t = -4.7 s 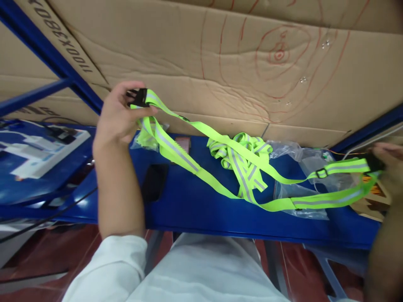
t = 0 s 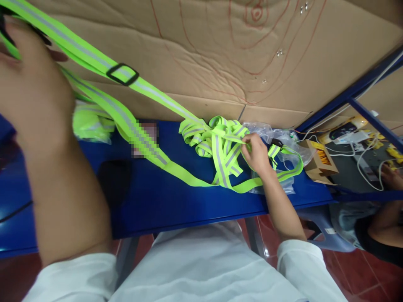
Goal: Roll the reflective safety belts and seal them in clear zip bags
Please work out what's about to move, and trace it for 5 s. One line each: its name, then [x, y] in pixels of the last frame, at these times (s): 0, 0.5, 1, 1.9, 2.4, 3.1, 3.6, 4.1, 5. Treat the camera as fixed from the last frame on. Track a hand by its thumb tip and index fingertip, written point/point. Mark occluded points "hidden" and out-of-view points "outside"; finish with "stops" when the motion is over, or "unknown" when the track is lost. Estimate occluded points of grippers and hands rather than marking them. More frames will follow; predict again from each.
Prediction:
neon green reflective safety belt with black buckle: [211, 138] [215, 133] [220, 137] [228, 132] [226, 131] [226, 148] [227, 167] [231, 156] [233, 152]
right hand: [242, 144]/[239, 143] [246, 155]/[248, 145] [271, 135]/[266, 150] [297, 126]/[288, 139] [293, 127]/[287, 137] [252, 134]/[256, 123] [175, 121]/[178, 109] [202, 100]/[208, 97] [225, 84]/[224, 82]

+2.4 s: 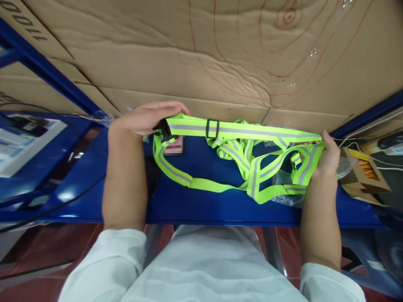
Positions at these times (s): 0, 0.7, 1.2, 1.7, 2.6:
neon green reflective safety belt with black buckle: [249, 134] [249, 151] [249, 170] [254, 160] [256, 155]
left hand: [186, 112]/[188, 117] [193, 134]/[204, 106] [206, 128]/[202, 107] [202, 113]/[204, 118] [210, 143]/[213, 139]
right hand: [326, 131]/[318, 143] [277, 138]/[282, 127] [204, 124]/[208, 114] [229, 105]/[235, 102] [254, 89]/[252, 87]

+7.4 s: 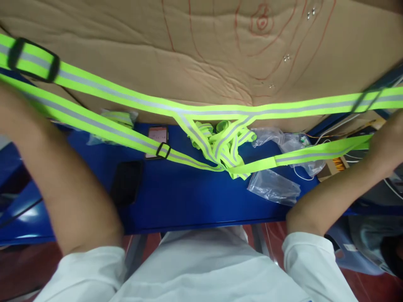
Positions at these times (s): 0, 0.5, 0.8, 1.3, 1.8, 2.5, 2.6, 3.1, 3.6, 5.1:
neon green reflective safety belt with black buckle: hidden hidden [222, 229] [213, 183] [213, 181] [211, 162] [213, 167] [213, 183] [215, 186] [205, 203]

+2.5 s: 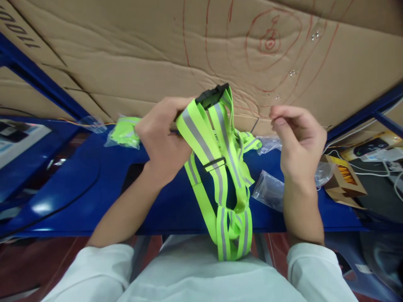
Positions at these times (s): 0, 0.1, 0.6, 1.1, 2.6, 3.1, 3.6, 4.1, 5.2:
neon green reflective safety belt with black buckle: [220, 168] [223, 173] [222, 187] [224, 190] [216, 205] [224, 176] [219, 175] [217, 176] [217, 182]
left hand: [206, 118]/[207, 108] [217, 133]/[223, 118] [221, 163]/[248, 143] [221, 176]/[241, 126] [175, 113]/[201, 95] [224, 127]/[227, 126] [230, 136]/[229, 131] [228, 144]/[232, 133] [233, 173]/[235, 170]
right hand: [267, 124]/[263, 114] [246, 146]/[240, 137] [240, 151]/[227, 148] [242, 183]/[237, 178] [293, 125]/[266, 126] [236, 134]/[228, 129] [233, 132]/[224, 130] [225, 141]/[213, 136] [237, 155]/[224, 130]

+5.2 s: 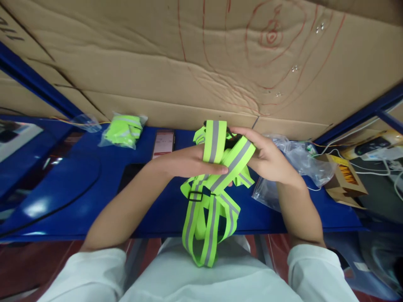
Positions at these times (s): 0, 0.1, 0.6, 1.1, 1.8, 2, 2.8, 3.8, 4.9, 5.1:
neon green reflective safety belt with black buckle: [216, 185] [215, 185] [211, 185] [212, 187] [218, 175] [219, 173] [216, 164] [210, 145] [210, 144] [210, 139]
left hand: [233, 176]/[234, 172] [233, 181]/[234, 173] [237, 173]/[241, 168] [235, 173]/[241, 165] [240, 170]/[243, 167] [242, 172]/[244, 172] [237, 165]/[239, 163] [231, 139]/[224, 151] [231, 129]/[225, 141] [234, 133]/[228, 144]
right hand: [237, 156]/[224, 130] [239, 153]/[228, 129] [242, 152]/[234, 127] [224, 180]/[220, 136] [235, 133]/[235, 141] [237, 122]/[230, 123] [220, 135]/[221, 133] [206, 217]/[199, 226] unknown

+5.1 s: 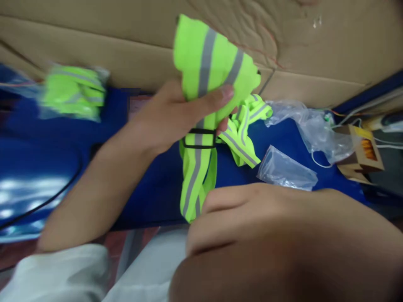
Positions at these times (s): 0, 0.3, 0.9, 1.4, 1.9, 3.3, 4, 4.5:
neon green reflective safety belt with black buckle: [207, 105] [211, 115] [213, 121] [213, 119] [226, 92] [214, 109] [231, 72] [229, 91]
left hand: [254, 89]/[238, 114] [247, 92]/[235, 115] [240, 128]/[234, 125] [239, 129]/[236, 131] [241, 145]/[242, 133] [235, 129]/[236, 112] [239, 119]/[242, 65] [235, 152]/[246, 129]

